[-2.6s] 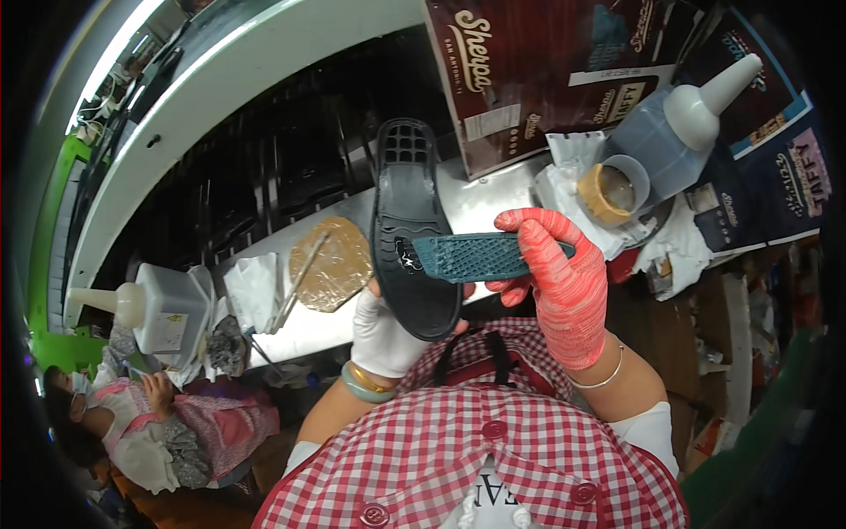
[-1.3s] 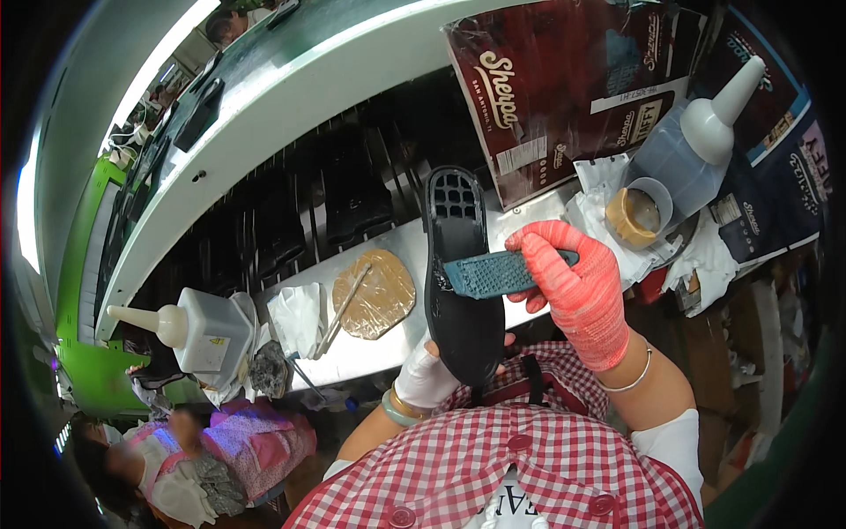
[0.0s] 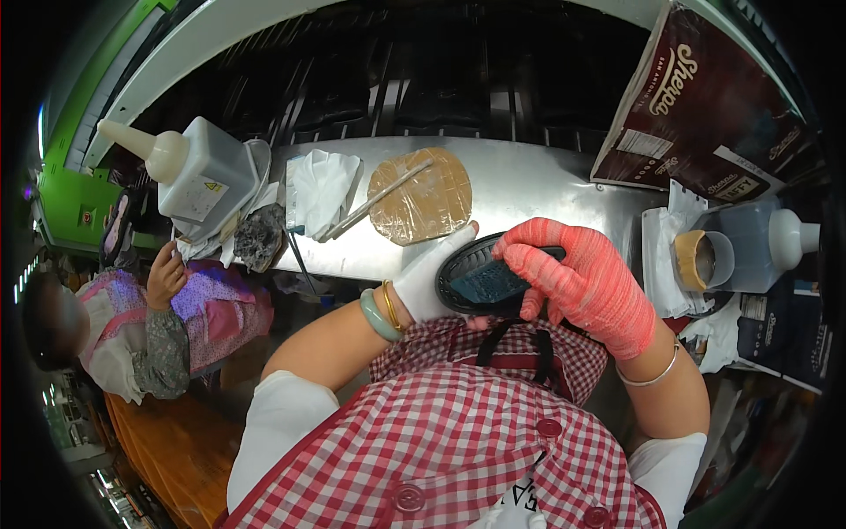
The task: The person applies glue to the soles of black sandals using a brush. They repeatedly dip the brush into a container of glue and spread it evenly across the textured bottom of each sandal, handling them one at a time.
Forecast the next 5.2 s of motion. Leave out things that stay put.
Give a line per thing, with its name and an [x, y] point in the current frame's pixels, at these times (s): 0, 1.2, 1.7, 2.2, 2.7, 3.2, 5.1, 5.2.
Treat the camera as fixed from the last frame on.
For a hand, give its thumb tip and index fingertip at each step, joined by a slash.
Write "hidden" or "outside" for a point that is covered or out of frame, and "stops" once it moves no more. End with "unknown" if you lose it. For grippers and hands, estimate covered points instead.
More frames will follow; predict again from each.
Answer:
teal glue brush: [500, 276] [531, 254] [577, 261] [541, 294] [756, 280] [734, 265] [724, 276] [722, 276]
black sandal sole: [492, 275] [485, 264] [489, 266] [490, 265] outside outside stops
black sandal sole: hidden hidden hidden hidden outside outside [524, 224] [524, 227]
left hand: [471, 231]/[509, 253] [461, 208]/[463, 244] [464, 224]/[480, 230] [452, 214]/[475, 252] outside [457, 515]/[477, 496] [486, 280]/[509, 253] [490, 285]/[514, 250]
right hand: [512, 254]/[504, 258] [550, 236]/[538, 241] [601, 269]/[592, 257] [557, 341]/[551, 310] [766, 352]/[768, 304] [753, 320]/[745, 288] [741, 277]/[735, 273] [739, 276]/[733, 272]

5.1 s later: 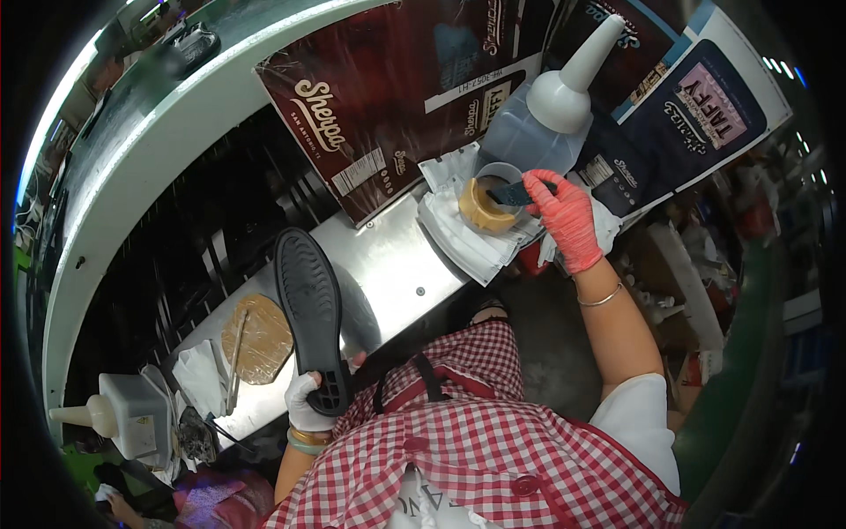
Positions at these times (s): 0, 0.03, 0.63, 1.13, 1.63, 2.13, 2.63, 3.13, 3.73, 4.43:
teal glue brush: [518, 193] [517, 194] [518, 198] [373, 292] [347, 318] [347, 358] [333, 377] [316, 391] [362, 382] [515, 203]
black sandal sole: [312, 317] [314, 320] [323, 304] [323, 305] [314, 298] [303, 297] [329, 324] [353, 373] [370, 386] [309, 324]
left hand: [315, 377]/[323, 343] [319, 378]/[325, 337] [295, 337]/[329, 316] [269, 349]/[323, 307] [265, 344]/[309, 298] [259, 336]/[300, 291] [268, 327]/[331, 299] [286, 323]/[359, 325] [294, 329]/[371, 355] [273, 357]/[315, 337]
right hand: [533, 178]/[529, 179] [531, 179]/[528, 179] [536, 181]/[528, 185] [399, 256]/[383, 259] [357, 291]/[349, 294] [357, 340]/[348, 338] [328, 354]/[330, 355] [298, 376]/[312, 377] [369, 361]/[367, 362] [529, 184]/[525, 184]

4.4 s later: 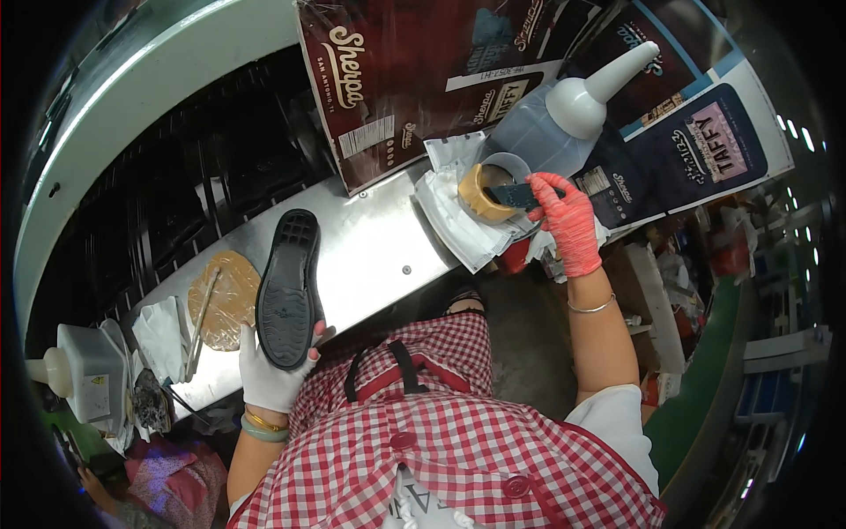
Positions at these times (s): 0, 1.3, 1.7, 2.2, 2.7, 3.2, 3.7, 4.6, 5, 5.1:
teal glue brush: [520, 196] [332, 282] [332, 244] [329, 217] [323, 288] [321, 326] [301, 342] [277, 317] [300, 303] [304, 300]
black sandal sole: [288, 288] [296, 256] [293, 260] [299, 267] [296, 258] [301, 261] [323, 285] [302, 313] stops
left hand: [245, 320]/[292, 304] [262, 327]/[305, 267] [274, 351]/[317, 280] [278, 354]/[323, 289] [261, 323]/[305, 274] [251, 311]/[292, 277] [263, 309]/[305, 292] [261, 284]/[298, 310] [259, 275]/[295, 306] [256, 273]/[292, 307]
right hand: [538, 179]/[532, 179] [360, 258]/[344, 252] [362, 219]/[347, 214] [359, 182]/[342, 188] [342, 257]/[329, 263] [334, 303]/[325, 303] [305, 326]/[302, 319] [278, 296]/[278, 303] [302, 279]/[303, 289] [307, 277]/[307, 287]

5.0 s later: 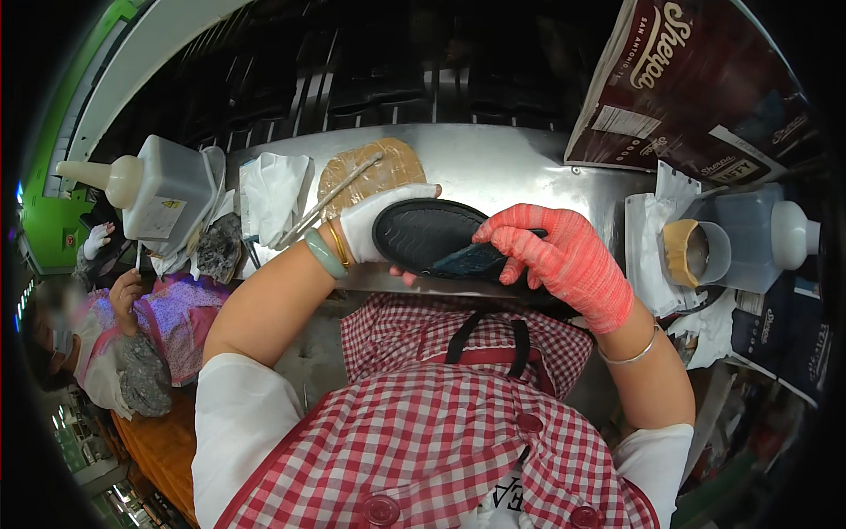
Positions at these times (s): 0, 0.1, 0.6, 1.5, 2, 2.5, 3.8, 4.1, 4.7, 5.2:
teal glue brush: [478, 255] [484, 254] [529, 259] [513, 325] [714, 294] [601, 260] [523, 194] [526, 190] [524, 199] [522, 198]
black sandal sole: [452, 243] [453, 244] [457, 242] [467, 251] [500, 55] outside stops
left hand: [430, 187]/[450, 241] [430, 184]/[448, 239] [425, 174]/[442, 232] [426, 208]/[447, 270] [245, 104]/[522, 34] [498, 255]/[503, 221] [486, 262]/[487, 235] [481, 264]/[484, 244] [475, 290]/[484, 276] [424, 274]/[447, 258]
right hand: [501, 234]/[487, 239] [508, 234]/[493, 240] [552, 241]/[538, 245] [534, 361]/[531, 332] [701, 368]/[725, 336] [601, 306]/[616, 291] [511, 238]/[503, 218] [509, 239]/[509, 215] [509, 247]/[507, 220] [508, 245]/[506, 222]

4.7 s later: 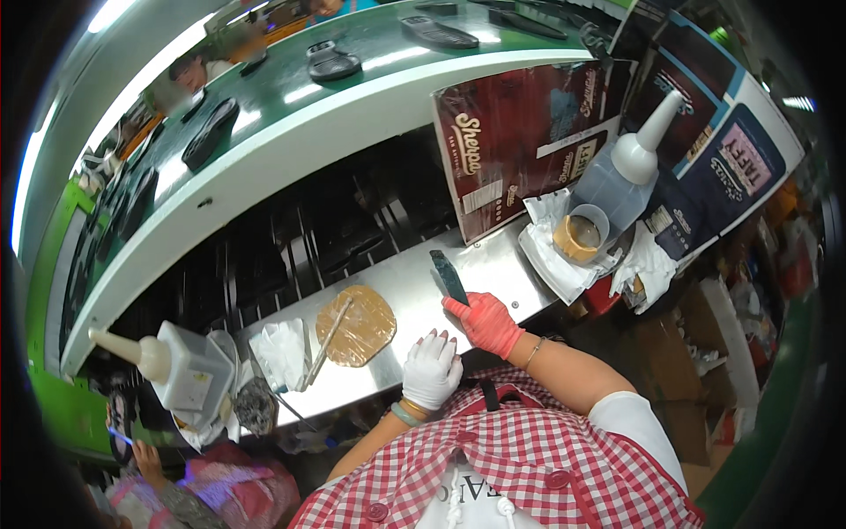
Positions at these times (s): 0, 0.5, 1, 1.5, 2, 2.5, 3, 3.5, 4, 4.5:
teal glue brush: [451, 282] [450, 282] [449, 281] [542, 263] [608, 232] [600, 230] [598, 231] [526, 287] [489, 301] [478, 331]
black sandal sole: [211, 132] [211, 132] [217, 121] [275, 228] [449, 321] [448, 298] [459, 303] [450, 306] [451, 304] [438, 292]
left hand: [454, 356]/[453, 343] [409, 348]/[418, 332] [222, 140]/[196, 137] [355, 294]/[292, 247] [441, 360]/[445, 324] [424, 317]/[454, 306] [435, 315]/[458, 303] [395, 322]/[451, 305] [391, 321]/[448, 300] [385, 311]/[435, 283]
right hand: [460, 317]/[448, 300] [458, 316]/[448, 303] [459, 317]/[447, 303] [562, 291]/[561, 263] [624, 224]/[618, 219] [613, 218]/[609, 216] [613, 218]/[608, 219] [557, 256]/[543, 258] [509, 275]/[497, 280] [494, 312]/[486, 311]

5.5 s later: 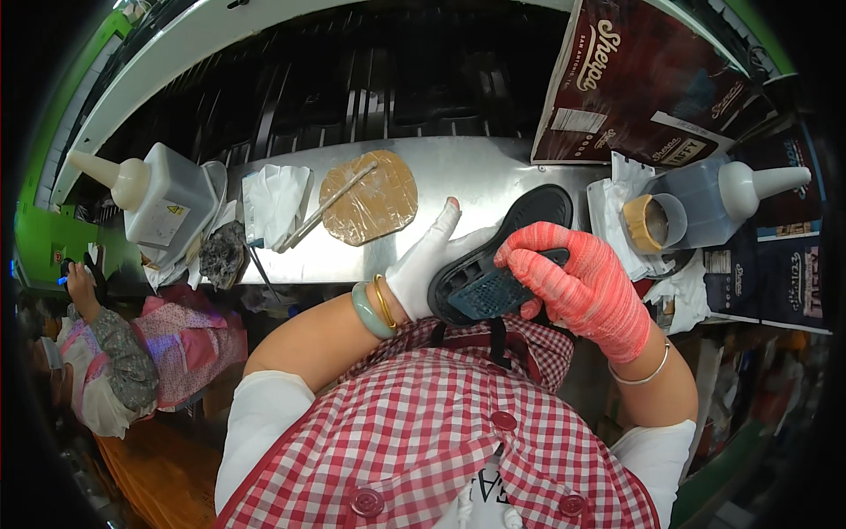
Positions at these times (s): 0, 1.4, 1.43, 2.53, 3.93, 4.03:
teal glue brush: [500, 287] [667, 234] [676, 229] [578, 239] [551, 204] [538, 222]
black sandal sole: [502, 255] [467, 170] [452, 154] [490, 195] [490, 205] [492, 203]
left hand: [447, 197]/[519, 234] [425, 199]/[451, 176] [412, 195]/[432, 149] [433, 218]/[488, 215] [440, 253]/[487, 234] [440, 245]/[488, 229]
right hand: [517, 264]/[501, 260] [698, 236]/[680, 231] [712, 231]/[695, 226] [627, 228]/[603, 219] [587, 187]/[565, 183] [572, 206]/[551, 205]

